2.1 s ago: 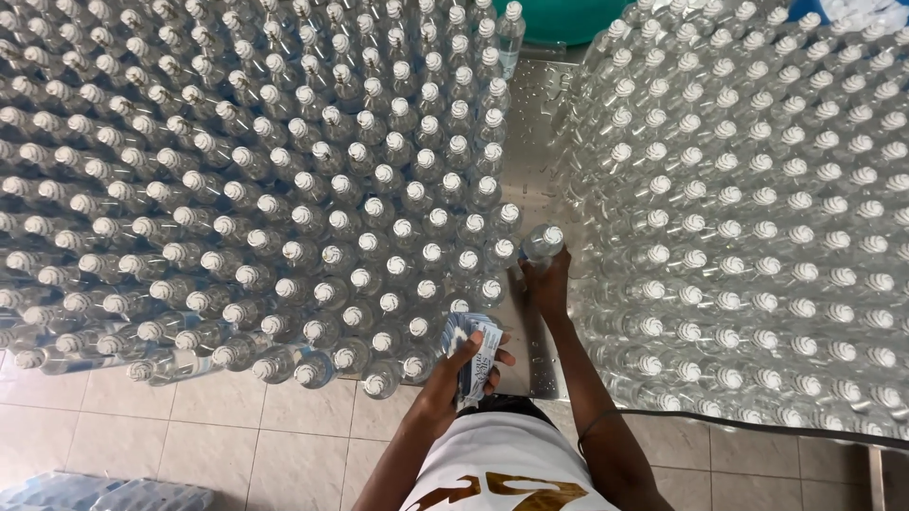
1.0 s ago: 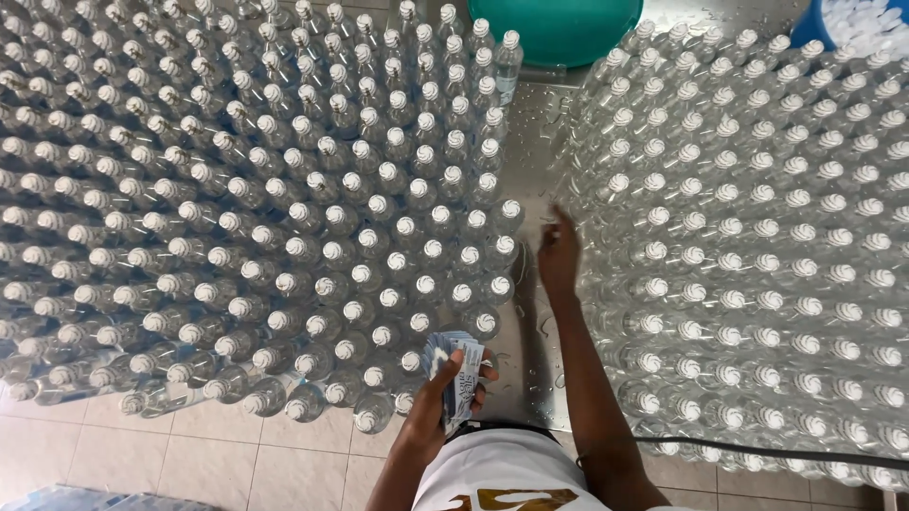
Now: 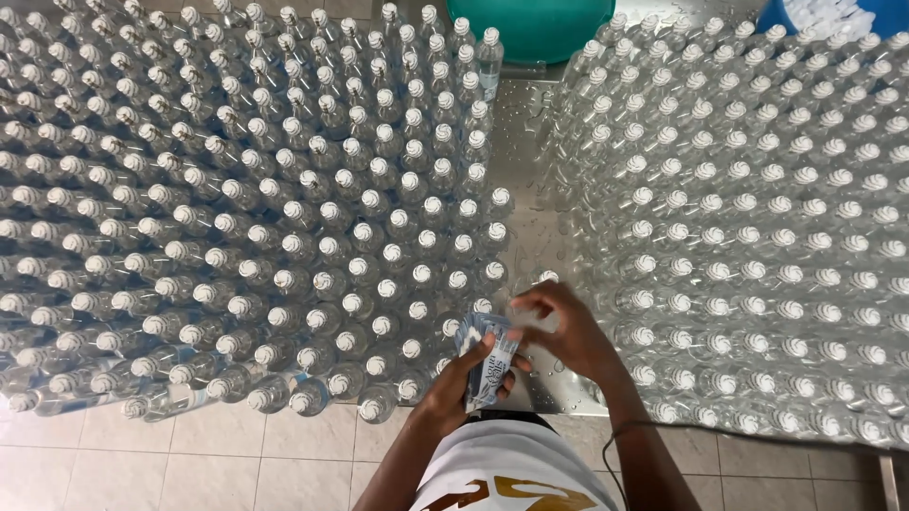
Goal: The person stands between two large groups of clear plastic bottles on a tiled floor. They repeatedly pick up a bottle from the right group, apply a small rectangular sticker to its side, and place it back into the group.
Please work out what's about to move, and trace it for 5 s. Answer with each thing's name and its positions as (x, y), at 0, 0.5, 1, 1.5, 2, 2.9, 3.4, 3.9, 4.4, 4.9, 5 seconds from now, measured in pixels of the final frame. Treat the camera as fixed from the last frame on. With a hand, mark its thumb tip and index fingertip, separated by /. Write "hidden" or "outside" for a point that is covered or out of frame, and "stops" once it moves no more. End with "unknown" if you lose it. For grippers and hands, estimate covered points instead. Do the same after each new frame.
stack of blue and white labels: (489, 361) (479, 362) (477, 358) (471, 360) (462, 369) (462, 351) (459, 361) (459, 374) (460, 400) (439, 375) (438, 372)
clear bottle with white cap: (543, 284) (543, 284) (543, 284) (541, 282) (538, 282) (498, 179) (496, 171) stops
clear bottle with white cap: hidden hidden hidden hidden hidden hidden (584, 146) (538, 230) (534, 237) stops
blue and white label sleeve: hidden (496, 352) (549, 281) (541, 285) (532, 286) hidden hidden hidden hidden hidden hidden
blue and white label sleeve: hidden hidden hidden hidden hidden hidden hidden hidden (476, 396) (535, 251) (538, 226)
left hand: (490, 336)/(524, 348) (479, 343)/(516, 353) (481, 339)/(514, 344) (472, 341)/(505, 345) (465, 347)/(498, 352) (460, 329)/(488, 330) (455, 341)/(485, 336) (454, 351)/(496, 357) (465, 378)/(502, 386) (441, 358)/(476, 357) (443, 355)/(476, 355)
right hand: (513, 331)/(517, 302) (512, 330)/(507, 312) (564, 266)/(557, 256) (533, 302)/(573, 266) (518, 295)/(542, 283) (506, 210)/(509, 183) (579, 135)/(593, 133) (526, 228)/(548, 210) (487, 376)/(488, 351) (563, 247)/(564, 226) (564, 226)/(564, 208)

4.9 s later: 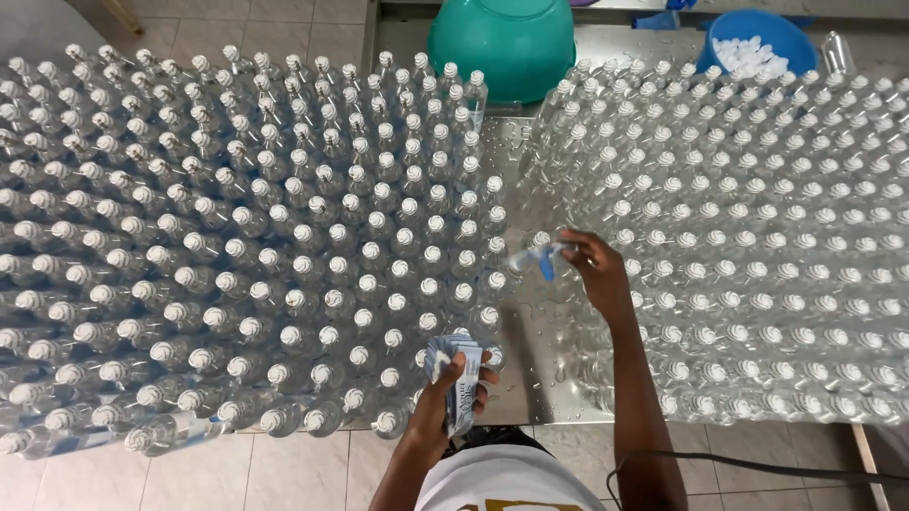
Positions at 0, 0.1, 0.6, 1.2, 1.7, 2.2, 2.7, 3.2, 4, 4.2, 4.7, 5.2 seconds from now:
stack of blue and white labels: (457, 378) (456, 375) (458, 333) (484, 350) (474, 352) (466, 349) (473, 349) (467, 350) (448, 333) (447, 330) (441, 328) (439, 328)
clear bottle with white cap: (535, 247) (535, 247) (535, 247) (535, 247) (535, 247) (535, 247) (537, 246) (531, 253) (529, 197) (525, 193) (511, 185) (487, 167)
blue and white label sleeve: (537, 258) (536, 236) (539, 325) (523, 312) (540, 246) (537, 232) (546, 241) (527, 259) (522, 212) (517, 208) (508, 202) hidden
left hand: (459, 359)/(490, 359) (460, 357)/(490, 357) (459, 317)/(494, 318) (485, 330)/(509, 344) (470, 331)/(499, 339) (461, 332)/(489, 337) (467, 331)/(497, 338) (461, 333)/(492, 337) (442, 313)/(472, 318) (440, 310)/(471, 314) (436, 310)/(464, 313) (431, 311)/(458, 312)
right hand: (563, 252)/(561, 234) (561, 234)/(559, 219) (555, 308)/(543, 288) (535, 294)/(529, 280) (557, 238)/(564, 216) (557, 241)/(558, 226) (531, 255)/(555, 227) (517, 272)/(540, 241) (519, 223)/(528, 202) (515, 219)/(523, 199) (511, 214)/(516, 201) (545, 160)/(552, 147)

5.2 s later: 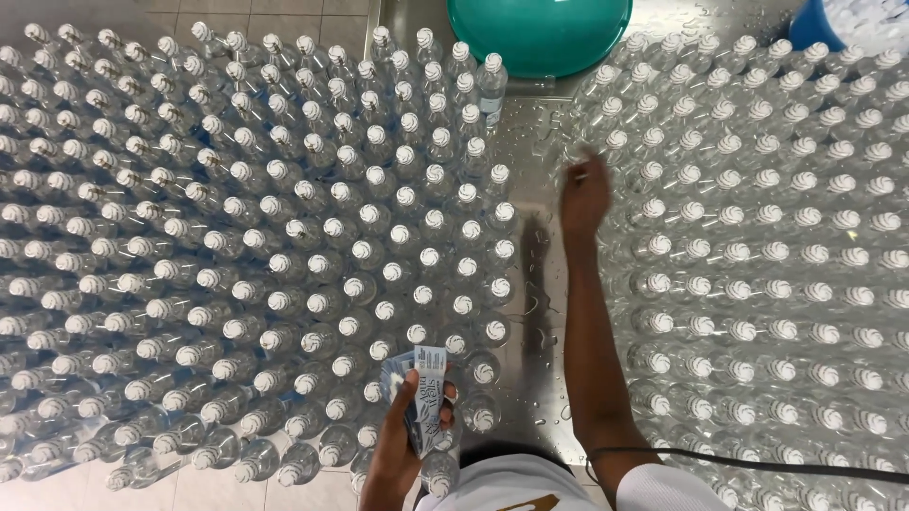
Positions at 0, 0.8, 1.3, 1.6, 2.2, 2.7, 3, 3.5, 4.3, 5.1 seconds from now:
stack of blue and white labels: (420, 393) (454, 421) (462, 437) (454, 433) (444, 441) (438, 442) (436, 440) (424, 420) (410, 397) (412, 398)
clear bottle with white cap: (572, 170) (548, 279) (536, 318) (536, 318) (541, 311) (542, 302) (539, 293) (544, 235) (528, 179) (490, 156)
blue and white label sleeve: hidden hidden (484, 427) (541, 317) (543, 306) (542, 301) (532, 295) (536, 243) (521, 193) hidden
left hand: (412, 376)/(446, 370) (446, 401)/(489, 402) (468, 422)/(499, 428) (453, 412)/(492, 414) (445, 417)/(481, 415) (437, 416)/(476, 413) (435, 414)/(472, 413) (421, 399)/(461, 398) (403, 378)/(444, 369) (403, 380)/(441, 371)
right hand: (572, 169)/(581, 154) (542, 268)/(556, 258) (494, 416)/(496, 376) (562, 322)/(567, 301) (538, 325)/(564, 297) (528, 316)/(576, 275) (521, 309)/(548, 282) (529, 254)/(554, 246) (525, 203)/(541, 174) (504, 182)/(502, 153)

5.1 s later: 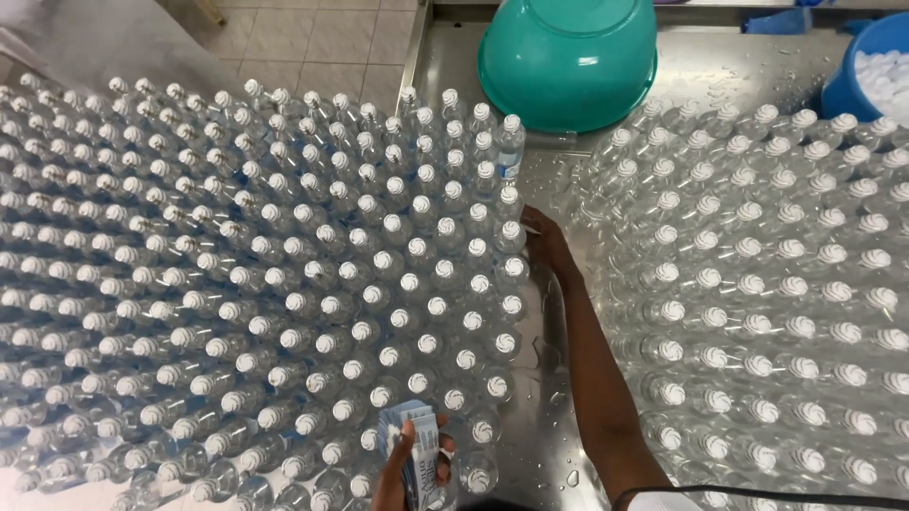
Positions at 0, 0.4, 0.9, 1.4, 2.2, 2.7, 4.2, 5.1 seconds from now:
stack of blue and white labels: (415, 447) (404, 464) (393, 487) outside outside outside (418, 505) (405, 458)
clear bottle with white cap: (508, 206) (504, 233) stops
clear bottle with white cap: (625, 182) (619, 172) (577, 266) (535, 389) (539, 387) (539, 387) (557, 319) (531, 179)
blue and white label sleeve: hidden hidden hidden hidden outside (512, 432) (552, 322) (530, 192)
left hand: (406, 427)/(447, 420) (396, 442)/(437, 433) (382, 471)/(432, 458) (378, 503)/(431, 501) outside (440, 498)/(485, 507) (409, 475)/(455, 476) (393, 442)/(440, 437)
right hand: (522, 231)/(521, 202) (612, 161)/(639, 151) (576, 248)/(597, 235) (525, 384)/(556, 343) outside/(453, 476) (537, 431)/(540, 407) (539, 335)/(560, 322) (525, 210)/(537, 187)

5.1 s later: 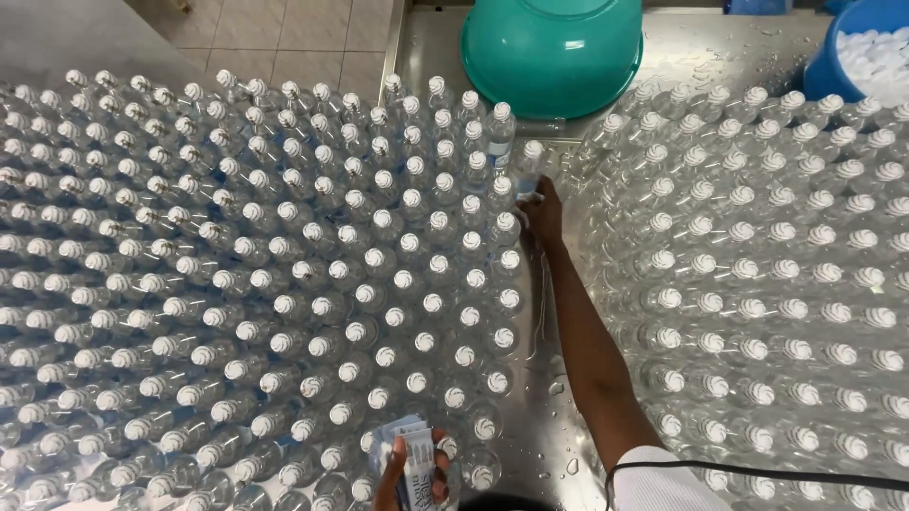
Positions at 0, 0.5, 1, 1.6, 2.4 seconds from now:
stack of blue and white labels: (409, 458) (405, 456) (414, 458) (464, 510) outside
clear bottle with white cap: (527, 170) (503, 193) stops
clear bottle with white cap: (601, 139) (601, 139) (580, 182) (548, 371) (545, 382)
left hand: (396, 443)/(443, 435) (393, 440)/(436, 434) (401, 439)/(448, 433) (458, 479)/(510, 492) (469, 485)/(510, 497)
right hand: (519, 201)/(531, 178) (587, 146)/(607, 126) (585, 162)/(599, 158) (545, 381)/(560, 358) (507, 480)/(514, 449)

